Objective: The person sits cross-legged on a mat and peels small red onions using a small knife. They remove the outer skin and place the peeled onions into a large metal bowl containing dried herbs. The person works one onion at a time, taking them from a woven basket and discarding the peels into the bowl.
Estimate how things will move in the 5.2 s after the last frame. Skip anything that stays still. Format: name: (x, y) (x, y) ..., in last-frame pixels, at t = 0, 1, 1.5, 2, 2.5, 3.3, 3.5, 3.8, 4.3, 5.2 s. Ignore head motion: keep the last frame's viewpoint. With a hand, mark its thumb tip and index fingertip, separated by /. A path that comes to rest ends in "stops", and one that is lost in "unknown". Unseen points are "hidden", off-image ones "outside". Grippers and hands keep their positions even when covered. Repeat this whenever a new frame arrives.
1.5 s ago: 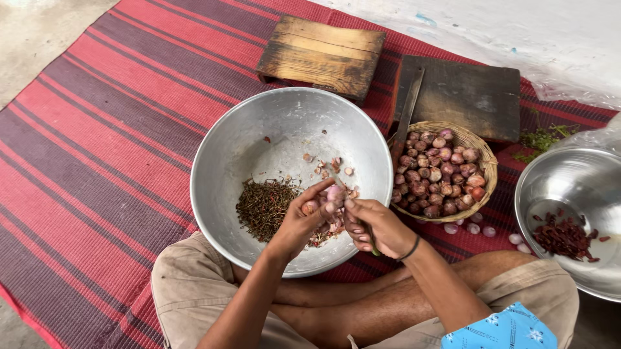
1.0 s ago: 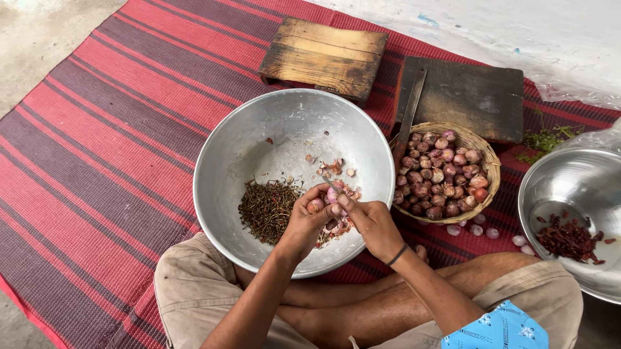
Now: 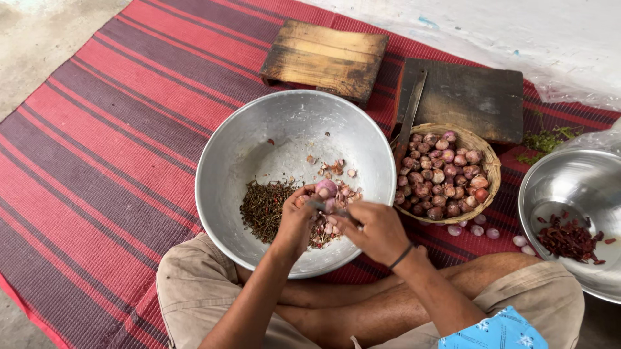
small knife with green handle: (336, 212) (342, 205) (341, 207) (344, 202) (355, 189) (352, 190) (347, 191) (342, 191) (354, 187) (399, 177)
plump purple onion: (326, 189) (341, 205) (337, 198) (335, 198) (325, 191) (341, 195) (338, 193) (325, 191) (316, 184) (402, 245)
small pinkish onion: hidden hidden hidden hidden hidden (331, 224) (330, 222) (326, 219) (309, 214) (333, 215)
left hand: (324, 197)/(326, 190) (333, 206)/(340, 197) (331, 197)/(337, 194) (326, 200)/(336, 196) (314, 185)/(320, 190) (332, 195)/(341, 196) (329, 193)/(337, 197) (329, 190)/(331, 189) (305, 184)/(309, 186) (324, 204)/(341, 197)
right hand: (337, 222)/(352, 227) (338, 222)/(356, 213) (338, 216)/(360, 219) (343, 212)/(357, 219) (344, 212)/(366, 220) (341, 208)/(343, 211) (340, 204)/(343, 216) (343, 194)/(359, 221) (357, 190)/(374, 216) (397, 189)/(400, 195)

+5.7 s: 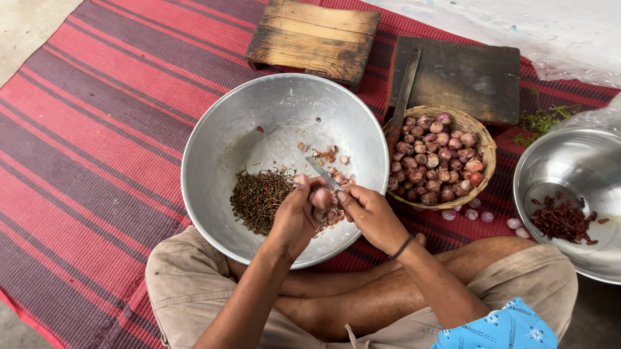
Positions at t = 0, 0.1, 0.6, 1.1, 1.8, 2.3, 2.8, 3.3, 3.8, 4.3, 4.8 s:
small knife with green handle: (332, 182) (332, 180) (343, 173) (332, 181) (341, 190) (342, 185) (336, 181) (331, 183) (331, 185) (340, 181) (345, 176)
small pinkish onion: (321, 198) (317, 197) (304, 184) (316, 183) (330, 191) (326, 183) (315, 176) (324, 185) (325, 188) (326, 182) (310, 180)
small pinkish onion: (319, 214) (323, 217) (307, 203) hidden hidden hidden hidden hidden hidden hidden (306, 200)
left hand: (299, 178)/(324, 185) (307, 177)/(326, 179) (302, 183)/(301, 167) (317, 186)/(317, 170) (333, 198)/(334, 182) (324, 186)/(328, 173) (312, 181)/(314, 168) (323, 190)/(328, 179) (329, 197)/(329, 180) (322, 188)/(326, 180) (304, 183)/(315, 169)
right hand: (339, 194)/(345, 211) (338, 196)/(339, 209) (346, 185)/(345, 196) (339, 191)/(341, 209) (342, 192)/(352, 218) (345, 186)/(362, 217) (341, 194)/(350, 208) (337, 192)/(340, 215) (338, 186)/(357, 218) (340, 182)/(356, 212) (339, 188)/(361, 205)

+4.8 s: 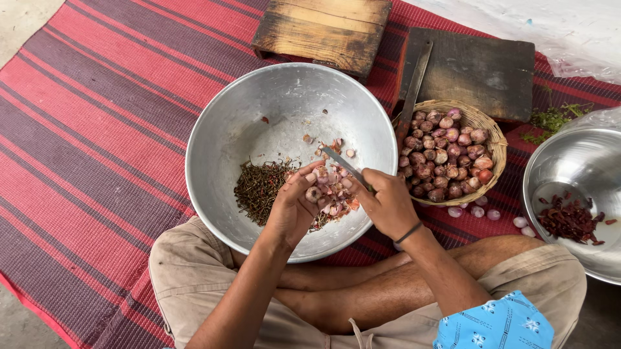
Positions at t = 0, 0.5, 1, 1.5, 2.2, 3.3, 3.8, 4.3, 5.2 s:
small knife with green handle: (352, 171) (337, 185) (340, 183) (325, 203) (348, 176) (391, 138) (354, 168) (337, 177) (332, 179)
small pinkish onion: (316, 174) (333, 190) (331, 189) (333, 178) (316, 177) (343, 195) hidden hidden hidden
small pinkish onion: (312, 194) (321, 204) (317, 202) (312, 199) (306, 195) hidden (319, 184) (317, 174) (325, 183)
left hand: (311, 177)/(322, 162) (329, 188)/(336, 190) (328, 189)/(336, 188) (325, 176)/(335, 174) (306, 172)/(316, 168) (343, 190)/(343, 187) (317, 182)/(319, 168) (313, 179)/(318, 164) (327, 190)/(326, 172)
right hand: (346, 183)/(368, 200) (334, 203)/(353, 197) (338, 198)/(342, 199) (331, 210)/(347, 211) (346, 189)/(343, 191) (377, 163)/(378, 156) (356, 180)/(357, 196) (342, 188)/(350, 207) (338, 182)/(356, 216)

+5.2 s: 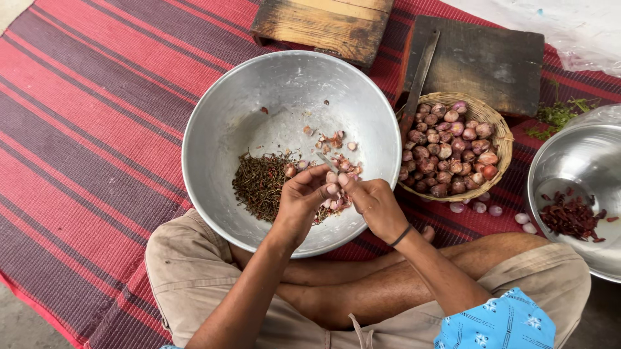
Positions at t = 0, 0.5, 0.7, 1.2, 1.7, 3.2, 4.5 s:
small knife with green handle: (339, 174) (325, 192) (339, 169) (341, 178) (343, 173) (347, 191) (351, 188)
small pinkish onion: (332, 177) (324, 167) (320, 168) (331, 178) (330, 177) (343, 195) (335, 192)
left hand: (333, 185)/(333, 167) (318, 175)/(320, 159) (316, 173)/(318, 158) (327, 190)/(330, 169) (327, 186)/(330, 170) (336, 193)/(347, 186) (333, 189)/(341, 190)
right hand: (345, 178)/(363, 212) (335, 197)/(345, 219) (347, 180)/(354, 203) (342, 181)/(343, 208) (347, 177)/(365, 208) (342, 208)/(367, 201) (345, 199)/(354, 198)

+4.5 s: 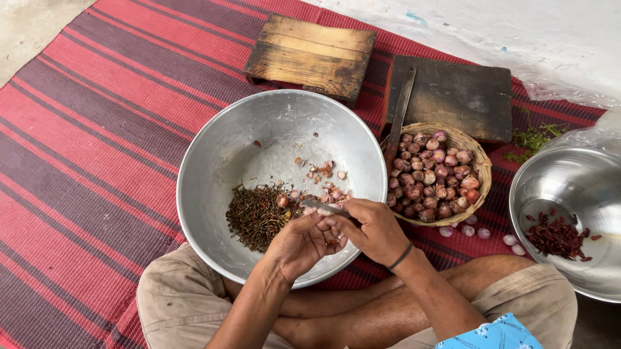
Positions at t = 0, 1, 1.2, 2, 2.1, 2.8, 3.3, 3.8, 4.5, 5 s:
small knife with green handle: (336, 210) (338, 207) (344, 206) (337, 205) (335, 207) (398, 166) (368, 181) (337, 192) (337, 195) (331, 201)
small pinkish onion: (321, 215) (317, 211) (323, 207) (326, 208) (325, 209) (371, 233) hidden hidden hidden hidden
small orange-skinned onion: (282, 201) (282, 201) (282, 201) (282, 201) (282, 201) (282, 201) (299, 193) (316, 186) (326, 202) (320, 202)
left hand: (320, 212)/(327, 213) (324, 210)/(332, 209) (323, 208)/(328, 208) (318, 201)/(326, 207) (316, 201)/(327, 202) (368, 234)/(363, 227) (288, 205)/(286, 197) (308, 194)/(314, 179) (327, 211)/(334, 195) (330, 216)/(327, 190)
right hand: (330, 221)/(339, 220) (336, 217)/(336, 218) (339, 212)/(355, 225) (331, 216)/(347, 221) (330, 216)/(353, 227) (389, 176)/(388, 186) (362, 194)/(369, 210) (343, 207)/(347, 224) (342, 206)/(339, 232) (337, 206)/(358, 239)

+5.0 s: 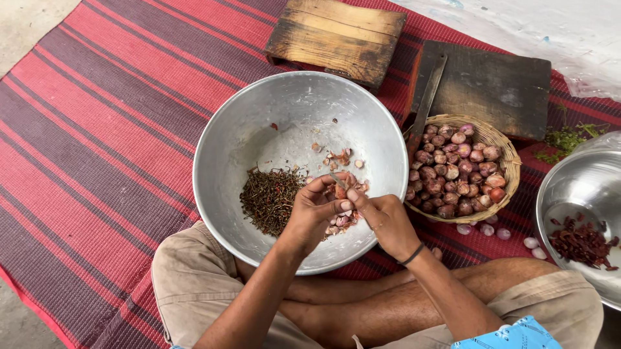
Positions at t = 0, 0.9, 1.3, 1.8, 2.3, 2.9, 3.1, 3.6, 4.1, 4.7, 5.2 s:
small knife with green handle: (349, 190) (357, 190) (347, 189) (357, 187) (355, 184) (364, 186) (367, 181) (372, 173) (366, 177) (366, 174) (388, 175)
small orange-skinned onion: (342, 191) (325, 178) (324, 174) (347, 187) (342, 184) (327, 187) (334, 189) (343, 193) stops
left hand: (348, 205)/(346, 179) (330, 190)/(327, 170) (326, 186)/(330, 176) (339, 200)/(349, 189) (345, 199)/(343, 175) (320, 188)/(322, 176) (330, 194)/(330, 179) (339, 200)/(338, 185) stops
right hand: (356, 195)/(375, 230) (369, 188)/(374, 219) (349, 204)/(358, 218) (363, 193)/(370, 223) (364, 192)/(380, 227) (365, 186)/(371, 213) (347, 204)/(365, 207) (359, 197)/(360, 199) (353, 200)/(354, 193) (355, 195)/(351, 197) (380, 177)/(369, 177)

